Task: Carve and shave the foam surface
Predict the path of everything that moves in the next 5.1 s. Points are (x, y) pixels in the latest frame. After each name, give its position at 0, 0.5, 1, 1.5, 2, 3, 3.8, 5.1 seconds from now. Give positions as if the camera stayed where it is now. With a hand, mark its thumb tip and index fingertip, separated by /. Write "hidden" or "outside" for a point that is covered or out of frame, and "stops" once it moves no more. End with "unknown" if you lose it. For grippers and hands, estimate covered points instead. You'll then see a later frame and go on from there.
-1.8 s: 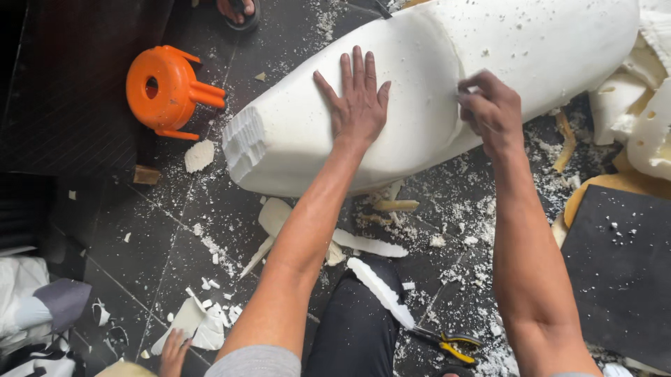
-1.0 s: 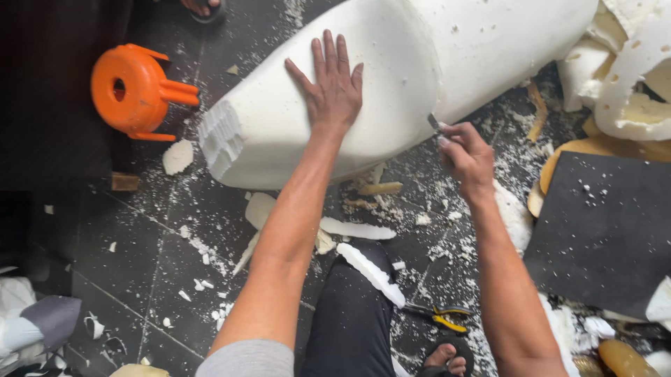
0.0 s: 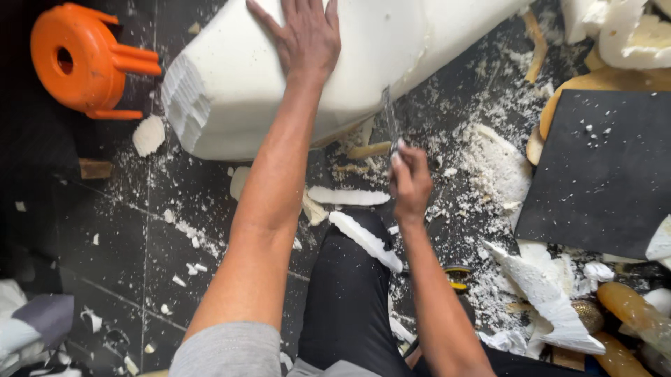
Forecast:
white foam motorcycle seat: (369, 17) outside outside outside (366, 24) (367, 13) (453, 14) (330, 74)
long saw blade knife: (391, 124) (421, 44) (420, 4) (422, 41) (404, 78) (409, 124) (520, 97) outside
right hand: (399, 146)/(397, 143) (416, 43)/(416, 34) (419, 23)/(411, 20) (418, 53)/(412, 43) (412, 86)/(406, 81) (421, 168)/(423, 157) (462, 158)/(493, 130) (554, 32)/outside

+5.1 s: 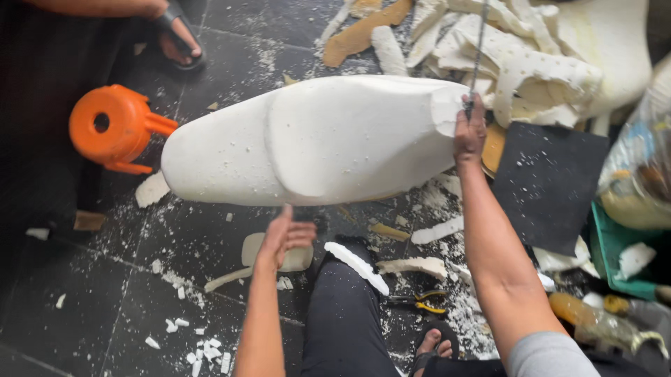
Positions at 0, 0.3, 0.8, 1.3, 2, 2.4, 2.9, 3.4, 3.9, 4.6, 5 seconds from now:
white foam motorcycle seat: (320, 139) (310, 141) (343, 117) (342, 120) (343, 121) (341, 118) (338, 119) (344, 114) (344, 111) (348, 121) (349, 105)
long saw blade knife: (477, 63) (476, 64) (462, 98) (442, 88) (440, 85) (438, 104) (425, 140) (428, 104) (420, 132) (416, 124) (415, 106)
left hand: (285, 200)/(297, 211) (381, 124)/(374, 96) (383, 91)/(373, 67) (361, 93)/(346, 70) (356, 96)/(347, 73) (354, 97)/(346, 75) (356, 91)/(348, 68) (363, 86)/(352, 66) stops
right hand: (462, 110)/(474, 91) (466, 111)/(474, 93) (464, 152)/(475, 128) (451, 132)/(453, 120) (447, 110)/(444, 103) (440, 123)/(438, 118) (430, 165)/(431, 162) (429, 120)/(431, 117) (427, 154)/(432, 153) (416, 137)/(419, 139) (417, 120)/(420, 118)

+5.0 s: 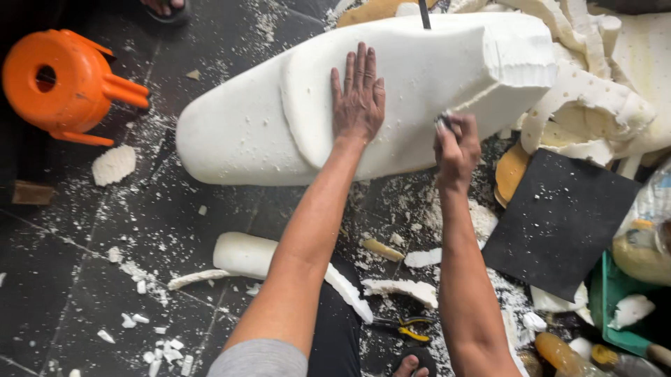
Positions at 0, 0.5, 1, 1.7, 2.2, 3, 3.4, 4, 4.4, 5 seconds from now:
white foam motorcycle seat: (362, 102) (366, 102) (367, 111) (368, 98) (379, 86) (379, 84) (376, 103) (366, 110) (370, 100) (376, 83)
long saw blade knife: (442, 119) (432, 156) (435, 150) (418, 148) (442, 116) (430, 111) (427, 132) (405, 171) (395, 161) (431, 126)
right hand: (441, 136)/(446, 135) (437, 179)/(442, 184) (436, 181)/(440, 180) (416, 183)/(417, 185) (444, 126)/(447, 121) (431, 119)/(433, 112) (426, 145)/(431, 149) (405, 206)/(405, 203) (393, 201)/(396, 199) (431, 127)/(433, 122)

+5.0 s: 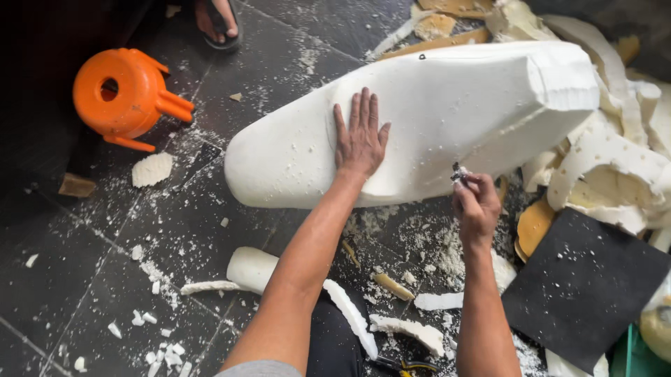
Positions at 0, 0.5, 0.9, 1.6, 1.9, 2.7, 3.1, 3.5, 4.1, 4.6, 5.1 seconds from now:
white foam motorcycle seat: (409, 126) (418, 120) (421, 117) (389, 141) (393, 144) (421, 116) (428, 109) (431, 119) (432, 116) (418, 121) (399, 135)
long saw blade knife: (458, 173) (455, 150) (451, 176) (429, 196) (422, 189) (452, 155) (454, 143) (446, 151) (436, 156) (424, 183) (412, 192)
right hand: (458, 175)/(461, 169) (450, 155)/(452, 150) (450, 184)/(449, 178) (427, 222)/(428, 221) (420, 202)/(419, 202) (445, 163)/(449, 156) (446, 157)/(445, 149) (441, 154)/(439, 145) (431, 163)/(432, 156) (425, 193)/(426, 194) (415, 211)/(416, 213)

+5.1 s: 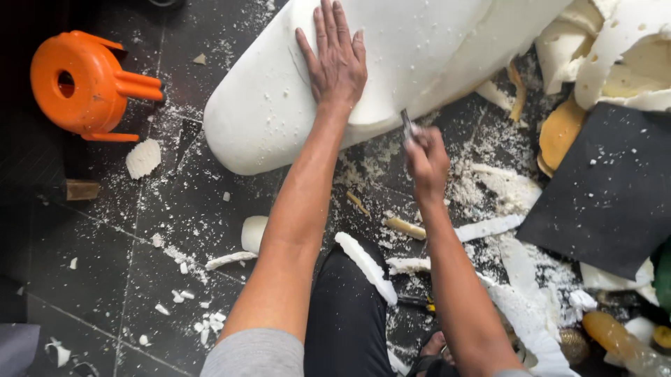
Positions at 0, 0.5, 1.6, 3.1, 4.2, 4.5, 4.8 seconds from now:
white foam motorcycle seat: (383, 61) (391, 49) (396, 53) (386, 61) (374, 68) (387, 63) (386, 116)
long saw blade knife: (408, 126) (400, 147) (408, 115) (393, 149) (473, 183) outside outside
large flat white foam slab: hidden hidden hidden hidden hidden (408, 9) (437, 16)
left hand: (364, 34)/(339, 3) (359, 55)/(334, 21) (323, 76)/(301, 47) (321, 75)/(298, 45) (366, 122)/(337, 84) (373, 136)/(384, 95) (409, 166)/(422, 136)
right hand: (414, 147)/(416, 149) (404, 169)/(408, 163) (400, 119)/(401, 121) (397, 165)/(397, 160) (553, 245)/(544, 218) outside outside

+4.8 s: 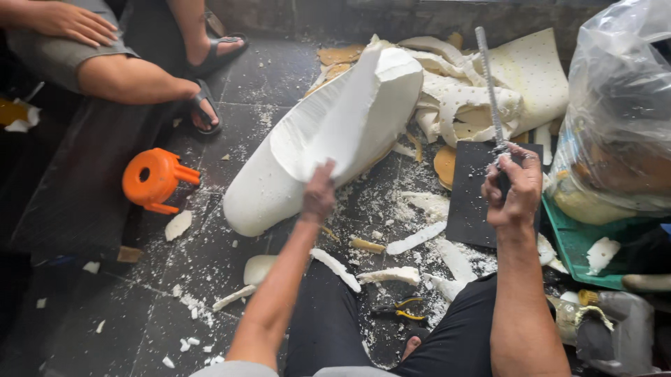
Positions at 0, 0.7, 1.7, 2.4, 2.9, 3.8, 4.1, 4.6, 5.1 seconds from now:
white foam motorcycle seat: (315, 152) (319, 143) (342, 146) (368, 153) (363, 156) (341, 154) (314, 169) (340, 182) (384, 180)
long saw blade knife: (492, 99) (506, 105) (492, 116) (498, 117) (494, 117) (486, 114) (477, 116) (426, 130) (449, 159)
large flat white foam slab: (346, 115) (472, 229) stops
left hand: (334, 179)/(336, 160) (334, 149)/(321, 137) (281, 228)/(286, 225) (358, 237)/(355, 235) (356, 244)/(353, 241) (298, 238)/(298, 230) (237, 253)/(240, 245) (313, 286)/(317, 270) (341, 198)/(328, 202)
right hand: (505, 156)/(510, 146) (514, 168)/(522, 156) (501, 170)/(513, 161) (509, 169)/(518, 158) (505, 170)/(513, 158) (498, 170)/(507, 158) (495, 175)/(502, 159) (436, 175)/(441, 163) (450, 196)/(458, 190)

